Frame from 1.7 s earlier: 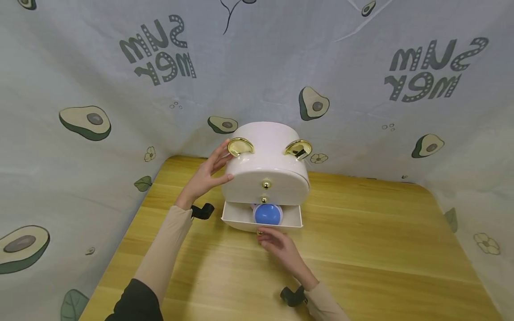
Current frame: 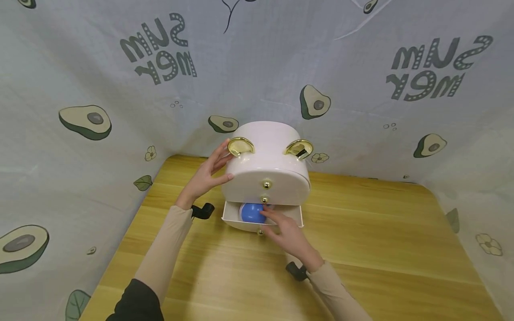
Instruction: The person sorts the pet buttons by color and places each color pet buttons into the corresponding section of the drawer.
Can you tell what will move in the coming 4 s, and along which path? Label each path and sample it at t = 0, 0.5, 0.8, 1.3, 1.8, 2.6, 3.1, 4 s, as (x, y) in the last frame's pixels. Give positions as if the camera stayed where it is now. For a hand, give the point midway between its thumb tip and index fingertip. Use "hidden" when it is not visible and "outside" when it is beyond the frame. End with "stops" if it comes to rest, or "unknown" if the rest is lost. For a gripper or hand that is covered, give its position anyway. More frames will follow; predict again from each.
right hand: (271, 221) (273, 222) (273, 240) (274, 237) (273, 232) (273, 225) stops

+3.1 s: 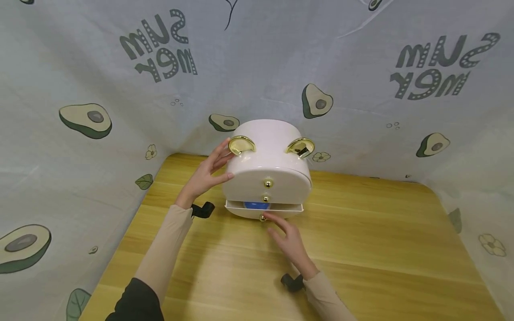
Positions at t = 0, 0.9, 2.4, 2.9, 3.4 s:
left hand: (239, 156) (240, 157) (251, 153) stops

